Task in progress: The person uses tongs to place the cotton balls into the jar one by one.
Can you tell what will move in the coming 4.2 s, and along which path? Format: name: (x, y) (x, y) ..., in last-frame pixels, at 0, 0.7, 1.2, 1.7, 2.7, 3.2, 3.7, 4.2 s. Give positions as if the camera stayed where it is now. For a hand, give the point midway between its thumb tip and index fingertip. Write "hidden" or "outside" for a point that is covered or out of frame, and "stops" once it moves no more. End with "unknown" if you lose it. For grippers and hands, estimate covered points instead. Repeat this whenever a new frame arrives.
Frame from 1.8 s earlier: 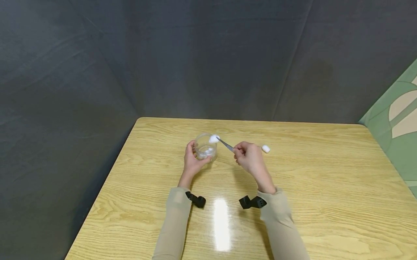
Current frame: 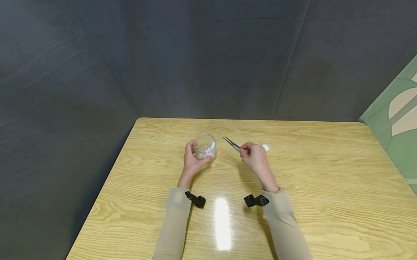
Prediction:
metal tweezers (tongs): (233, 144) (245, 144) (253, 146) (263, 147) (275, 152) stops
right hand: (244, 151) (256, 151) (264, 152) (275, 153) (287, 159) stops

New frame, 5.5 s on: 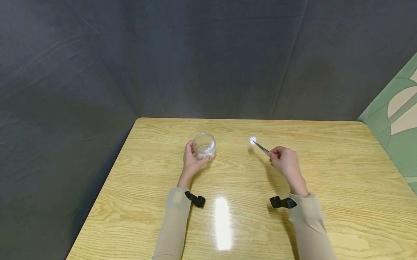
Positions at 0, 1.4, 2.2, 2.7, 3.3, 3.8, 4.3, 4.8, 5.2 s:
metal tweezers (tongs): (263, 149) (242, 148) (232, 149) (225, 150) (220, 149) (219, 148) (223, 147) (231, 146) (238, 146)
white cotton ball: (253, 140) (230, 140) (221, 141) (213, 143) (208, 144) (201, 148) stops
right hand: (275, 154) (253, 154) (244, 154) (238, 155) (231, 154) (231, 154) (235, 153) (243, 153) (250, 153)

